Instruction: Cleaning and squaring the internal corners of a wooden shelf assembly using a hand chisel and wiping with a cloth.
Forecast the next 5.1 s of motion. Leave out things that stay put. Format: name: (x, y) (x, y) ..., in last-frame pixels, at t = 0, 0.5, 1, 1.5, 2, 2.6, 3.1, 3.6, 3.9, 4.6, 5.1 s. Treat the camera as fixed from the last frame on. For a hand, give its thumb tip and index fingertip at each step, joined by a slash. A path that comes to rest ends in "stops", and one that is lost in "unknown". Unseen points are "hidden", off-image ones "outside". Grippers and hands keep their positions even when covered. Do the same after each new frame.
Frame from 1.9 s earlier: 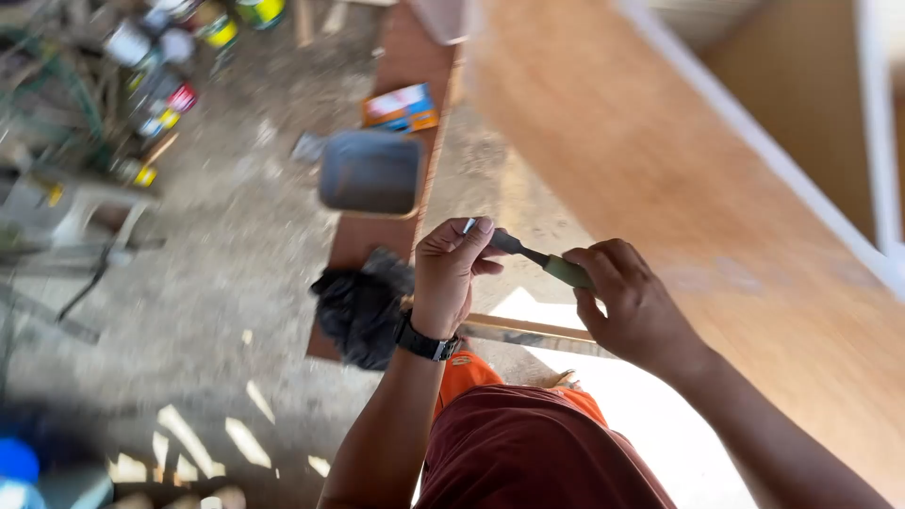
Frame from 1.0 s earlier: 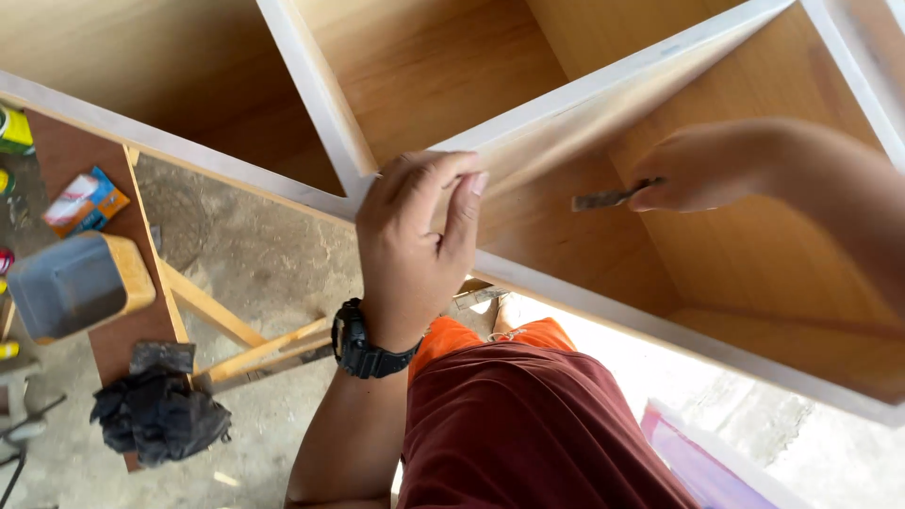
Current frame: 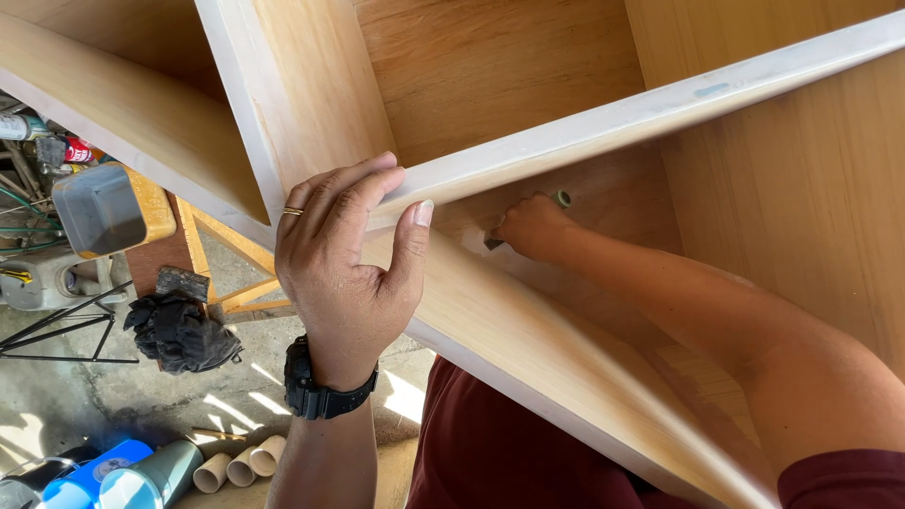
green-handled chisel: (526, 221) (517, 225) (507, 220) (507, 222) (504, 221) (504, 222) (506, 223) (508, 220) (514, 216) (508, 218) (502, 216)
left hand: (416, 197)/(402, 179) (413, 194)/(405, 179) (422, 200)/(407, 182) (431, 203)/(414, 185) (435, 206)/(415, 188) stops
right hand: (527, 230)/(506, 241) (519, 239)/(495, 246) (505, 236)/(504, 244) (510, 237)/(507, 247) (505, 236)/(503, 244) (508, 241)/(506, 244) (506, 240)/(505, 244) (509, 230)/(495, 245) (518, 224)/(509, 237) (500, 232)/(459, 208) (505, 233)/(505, 240)

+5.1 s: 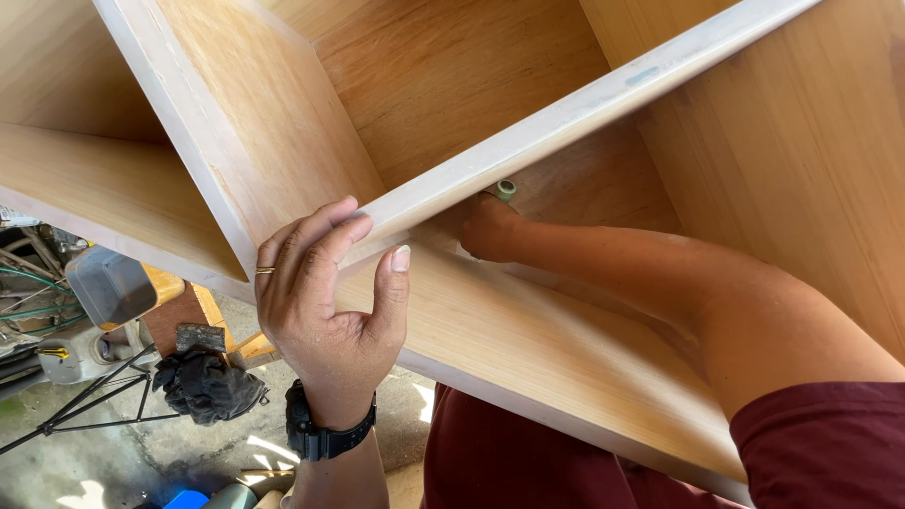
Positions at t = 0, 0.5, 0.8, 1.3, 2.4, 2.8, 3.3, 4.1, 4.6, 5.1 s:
green-handled chisel: (489, 221) (495, 223) (493, 222) (492, 220) (498, 252) (500, 260) (516, 266) (509, 269) (549, 278) (488, 251)
right hand: (495, 237)/(496, 243) (477, 248)/(442, 212) (493, 233)/(444, 214) (494, 235)/(493, 241) (500, 251)/(486, 254) (498, 263)/(497, 268) (508, 260)/(507, 270) (497, 264)/(493, 273) (545, 270)/(542, 282) (486, 241)/(482, 253)

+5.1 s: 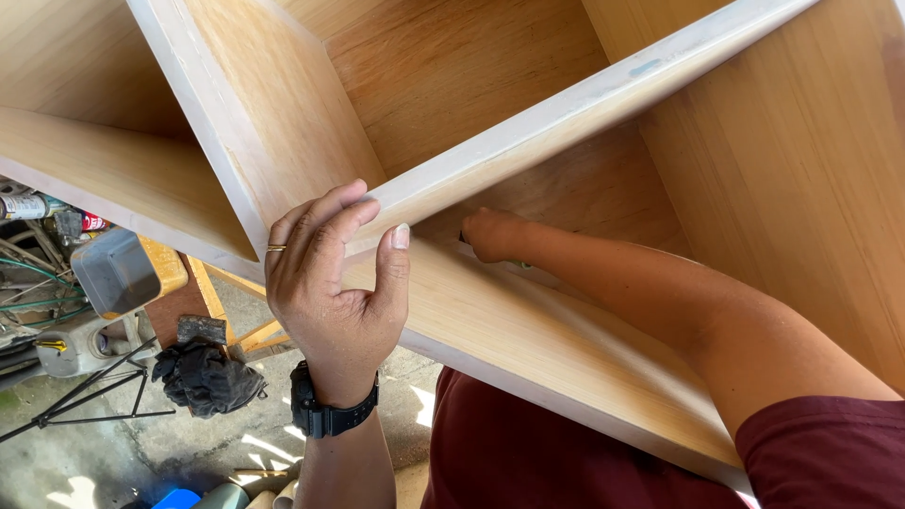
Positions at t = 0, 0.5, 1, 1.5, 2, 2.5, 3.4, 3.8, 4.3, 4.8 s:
green-handled chisel: (492, 250) (523, 254) (500, 249) (573, 283) (508, 249) (585, 287) (579, 289) (486, 248) (572, 289) (488, 252)
left hand: (392, 223)/(378, 208) (390, 227)/(376, 212) (388, 226)/(375, 214) (388, 229)/(376, 214) (387, 228)/(378, 215) (383, 227)/(372, 212) (381, 225)/(370, 213) (372, 223)/(365, 210) stops
right hand: (490, 241)/(486, 252) (521, 247)/(509, 253) (496, 243)/(484, 246) (563, 277)/(565, 283) (502, 244)/(482, 240) (578, 285)/(578, 290) (570, 285)/(570, 290) (474, 243)/(459, 242) (551, 290)/(555, 289) (476, 248)/(456, 247)

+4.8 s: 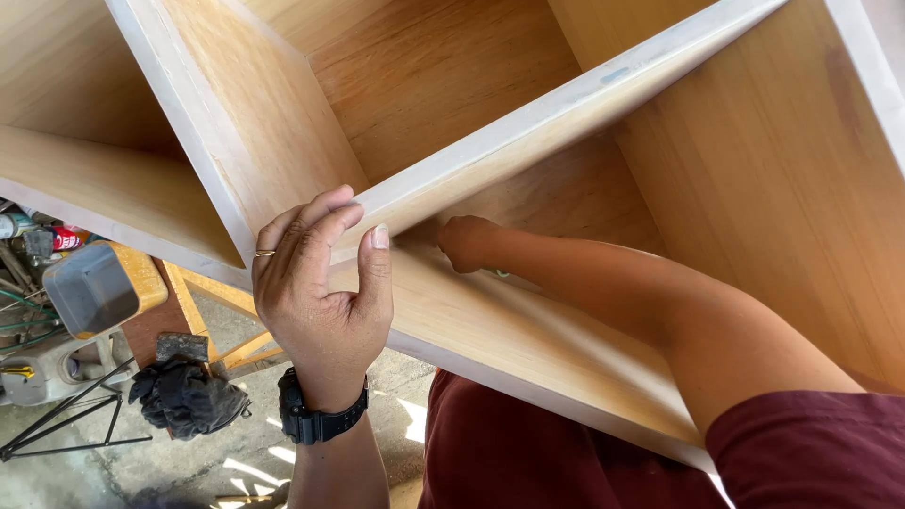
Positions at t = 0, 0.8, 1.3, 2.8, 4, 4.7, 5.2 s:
green-handled chisel: (475, 259) (574, 302) (542, 247) (467, 262) (523, 249) (583, 303) (564, 251)
left hand: (367, 225)/(361, 212) (369, 226)/(358, 211) (370, 230)/(362, 214) (236, 354)/(198, 328) (364, 241)/(353, 202) (360, 240)/(351, 205) (350, 256)/(339, 224)
right hand: (464, 254)/(444, 255) (563, 298)/(560, 305) (516, 238)/(505, 249) (455, 250)/(420, 261) (518, 241)/(498, 240) (565, 298)/(549, 292) (532, 242)/(520, 262)

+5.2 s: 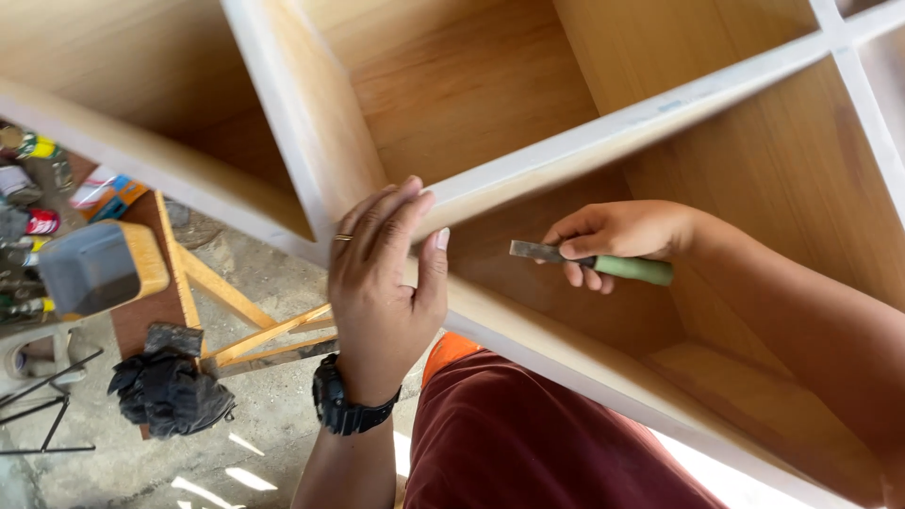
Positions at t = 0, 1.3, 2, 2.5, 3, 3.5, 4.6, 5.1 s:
green-handled chisel: (591, 262) (569, 234) (526, 257) (539, 281) (599, 320) (583, 255) (531, 266) (534, 275)
left hand: (435, 227)/(431, 197) (300, 287)/(280, 268) (464, 244)/(462, 216) (452, 247)/(452, 221) (453, 250)/(456, 224) (488, 268)/(466, 228) (419, 289)/(417, 276) (478, 249)/(474, 228)
right hand: (562, 251)/(547, 269) (546, 230)/(518, 220) (528, 257)/(495, 248) (539, 282)/(524, 278) (582, 315)/(566, 316) (560, 244)/(529, 260) (525, 265)/(521, 273) (531, 277)/(530, 288)

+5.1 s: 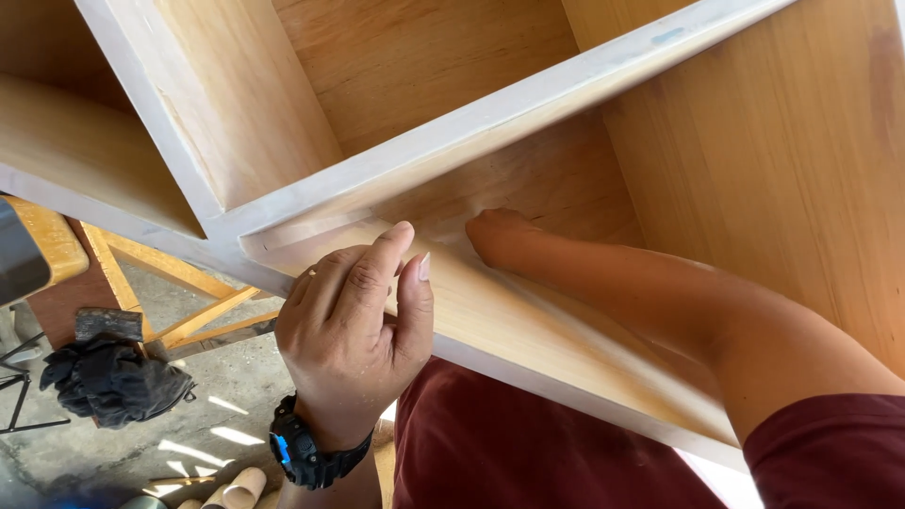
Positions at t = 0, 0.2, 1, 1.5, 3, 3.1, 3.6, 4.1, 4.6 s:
green-handled chisel: (501, 240) (529, 260) (547, 298) (527, 199) (518, 221) (521, 220) (557, 218) (538, 240) (402, 323)
left hand: (412, 257)/(406, 228) (412, 254)/(403, 227) (425, 327)/(415, 312) (239, 319)/(224, 332) (344, 258)/(354, 238) (344, 258)/(355, 238) (358, 258)/(368, 248) (319, 319)/(318, 275) (246, 364)/(238, 342)
right hand: (498, 244)/(497, 256) (522, 262)/(518, 266) (514, 265)/(470, 264) (506, 203)/(488, 203) (513, 233)/(495, 235) (515, 231)/(496, 234) (534, 233)/(545, 241) (503, 230)/(459, 226) (391, 286)/(338, 299)

